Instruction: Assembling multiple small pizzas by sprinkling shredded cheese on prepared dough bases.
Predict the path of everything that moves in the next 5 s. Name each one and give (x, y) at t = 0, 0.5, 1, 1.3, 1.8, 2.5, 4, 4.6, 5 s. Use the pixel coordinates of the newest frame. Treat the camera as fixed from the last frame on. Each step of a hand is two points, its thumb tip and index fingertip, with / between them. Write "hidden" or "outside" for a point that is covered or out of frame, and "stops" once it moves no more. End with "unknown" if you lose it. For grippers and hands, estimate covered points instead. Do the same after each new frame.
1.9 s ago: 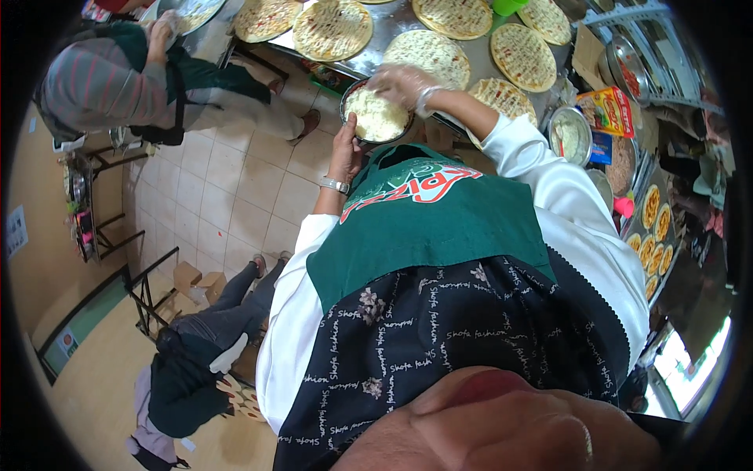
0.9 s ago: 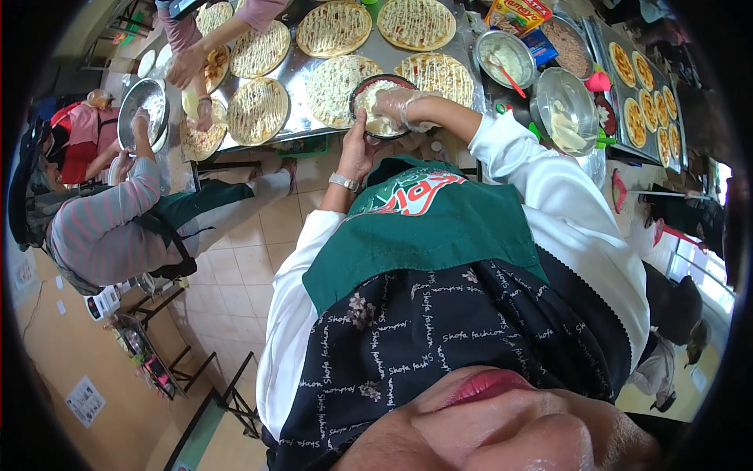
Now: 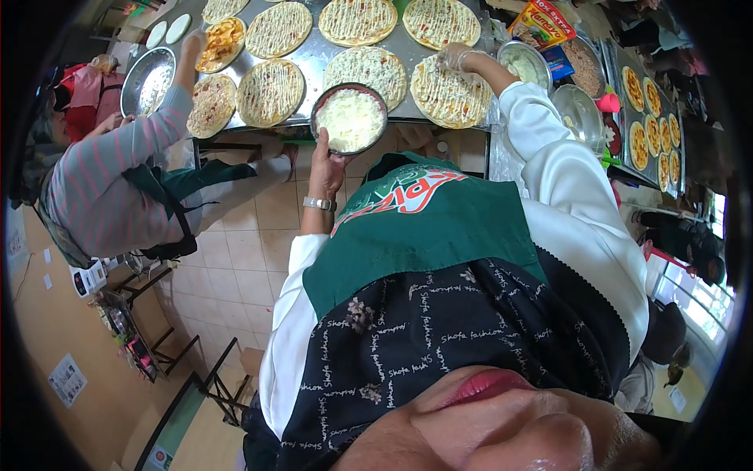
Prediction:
dark bowl of shredded cheese: (349, 119) (320, 147) (323, 151) (323, 153) (325, 149) (329, 147) (381, 103) (335, 140) (343, 138)
left hand: (321, 131)/(337, 123) (295, 164)/(311, 150) (298, 168)/(315, 154) (298, 171)/(314, 156) (299, 167)/(315, 152) (303, 164)/(319, 150) (353, 110)/(367, 109) (309, 155)/(324, 142) (317, 151)/(331, 141)
right hand: (441, 70)/(438, 63) (464, 78)/(460, 74) (432, 56)/(429, 53) (430, 71)/(426, 68) (462, 96)/(458, 92) (480, 80)/(477, 78) (473, 70)/(470, 66) (426, 57)/(421, 57) (423, 74)/(416, 72)

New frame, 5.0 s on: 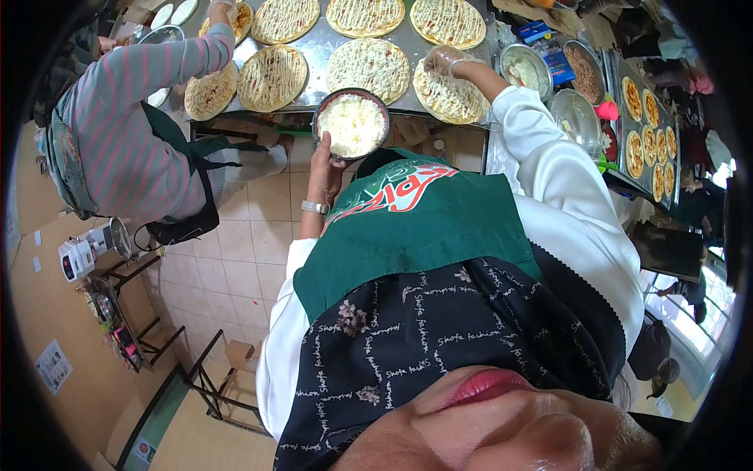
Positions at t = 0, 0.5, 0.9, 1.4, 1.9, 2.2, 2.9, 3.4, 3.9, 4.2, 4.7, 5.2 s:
dark bowl of shredded cheese: (351, 124) (391, 113) (395, 108) (388, 107) (386, 102) (376, 111) (392, 112) (410, 104) (389, 94) (363, 104) (335, 123) (344, 119)
left hand: (324, 134)/(338, 127) (368, 113)/(381, 120) (370, 109)/(387, 114) (363, 108)/(375, 113) (360, 105)/(375, 108) (348, 115)/(365, 115) (367, 113)/(378, 119) (386, 103)/(395, 110) (361, 97)/(376, 100) (333, 114)/(347, 109) (308, 136)/(325, 127) (313, 133)/(330, 123)
right hand: (431, 70)/(425, 67) (393, 129)/(386, 121) (392, 129)/(380, 119) (393, 105)/(385, 99) (439, 91)/(435, 89) (456, 104)/(453, 101) (402, 121)/(391, 110) (414, 98)/(412, 93) (484, 80)/(480, 73) (457, 57)/(455, 51) (449, 66)/(448, 65) (484, 69)/(481, 66)

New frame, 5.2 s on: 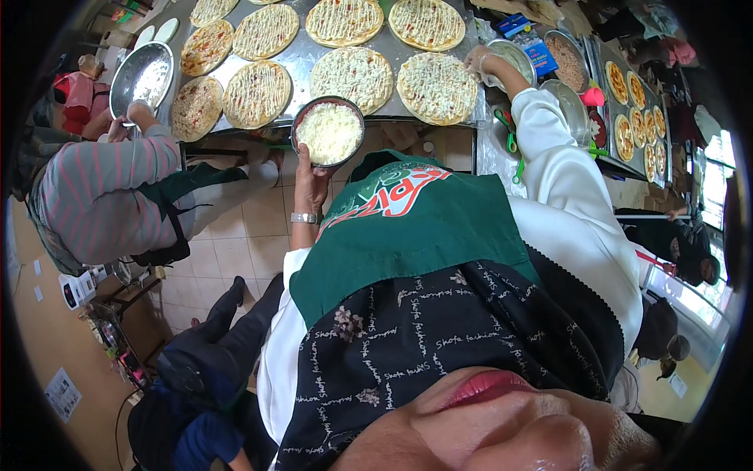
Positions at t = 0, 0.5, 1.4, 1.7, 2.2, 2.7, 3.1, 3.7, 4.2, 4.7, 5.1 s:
dark bowl of shredded cheese: (328, 132) (332, 132) (329, 140) (327, 141) (332, 141) (352, 124) (365, 116) (359, 106) (342, 103) (307, 96) (311, 88)
left hand: (299, 149)/(315, 137) (304, 146)/(320, 136) (303, 152)/(318, 141) (300, 155)/(316, 144) (304, 154)/(321, 143) (324, 133)/(339, 130) (341, 119)/(353, 122) (334, 111)/(346, 111) (314, 112)/(329, 109) (277, 104)/(295, 101) (282, 90)/(300, 91)
right hand: (465, 67)/(462, 64) (459, 104)/(455, 98) (454, 78)/(447, 73) (426, 82)/(420, 79) (439, 71)/(435, 68) (412, 86)/(406, 84) (366, 131)/(362, 125) (437, 79)/(432, 76) (424, 59)/(425, 58) (477, 89)/(477, 89) (464, 110)/(467, 108)

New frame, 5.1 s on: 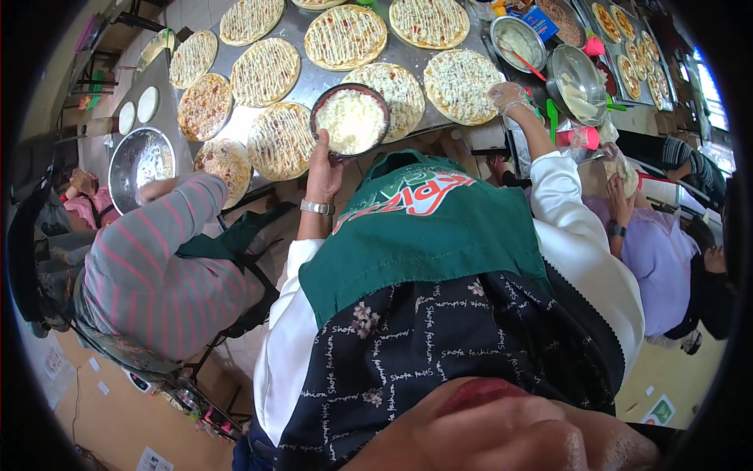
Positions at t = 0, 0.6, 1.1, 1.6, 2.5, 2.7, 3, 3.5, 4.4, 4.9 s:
dark bowl of shredded cheese: (349, 119) (374, 100) (388, 67) (407, 37) (354, 84) (349, 99) (347, 109) hidden hidden (351, 115)
left hand: (321, 131)/(336, 124) (351, 107)/(365, 108) (365, 69)/(379, 75) (390, 39)/(393, 45) (330, 98)/(345, 94) (325, 115)/(338, 108) (324, 128)/(336, 119) unknown
right hand: (491, 96)/(492, 94) (372, 129)/(361, 109) (400, 91)/(383, 86) (408, 26)/(402, 24) (409, 24)/(401, 23) (427, 30)/(418, 28) (446, 5)/(444, 5) outside (453, 6)/(456, 7) (452, 23)/(445, 25)

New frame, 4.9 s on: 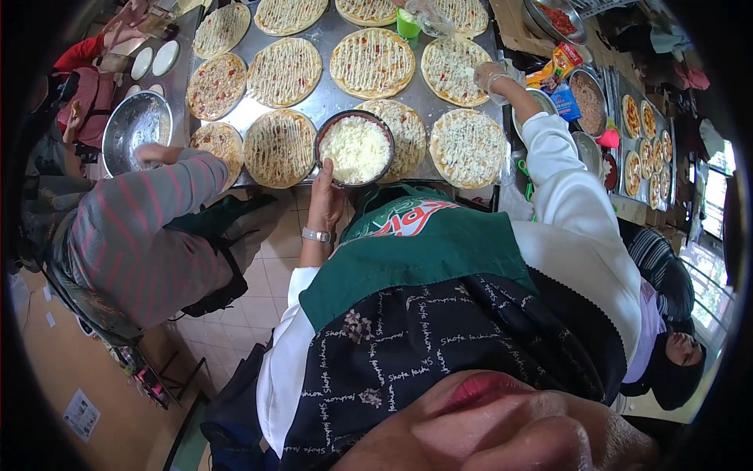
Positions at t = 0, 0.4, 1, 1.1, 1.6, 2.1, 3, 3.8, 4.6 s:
dark bowl of shredded cheese: (354, 148) (368, 131) (396, 116) (402, 118) (421, 97) (380, 113) (343, 146) hidden hidden
left hand: (324, 160)/(338, 150) (342, 138)/(354, 136) (372, 118)/(383, 121) (378, 118)/(389, 120) (398, 98)/(404, 101) (350, 121)/(363, 118) (313, 163)/(328, 149) unknown
right hand: (482, 80)/(475, 79) (464, 61)/(462, 59) (398, 146)/(389, 127) (405, 142)/(394, 127) (445, 63)/(441, 62) (480, 67)/(480, 67) (426, 55)/(427, 57) (484, 55)/(481, 53) (442, 65)/(439, 62)

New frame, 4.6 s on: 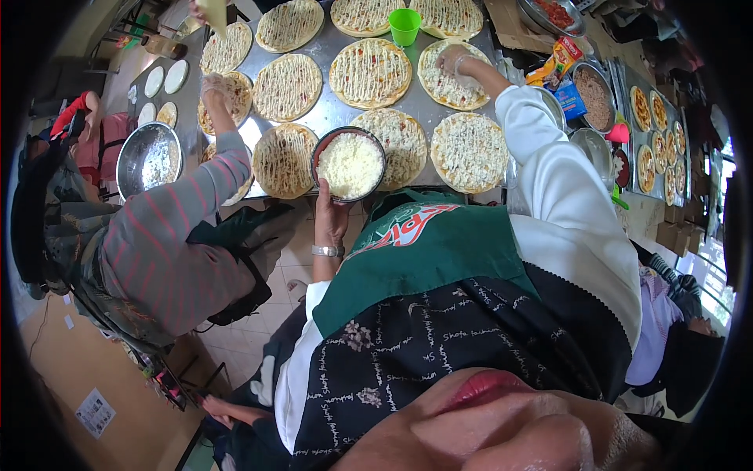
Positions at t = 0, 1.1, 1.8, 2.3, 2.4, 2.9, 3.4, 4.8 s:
dark bowl of shredded cheese: hidden (365, 140) (328, 147) (346, 118) (343, 122) (285, 164) (277, 181) (279, 186)
right hand: (446, 71)/(444, 68) (385, 113)/(377, 105) (343, 168)/(329, 158) (345, 87)/(342, 82) (351, 71)/(350, 68) (371, 65)/(368, 61) (371, 65)/(367, 62) (362, 55)/(361, 49)

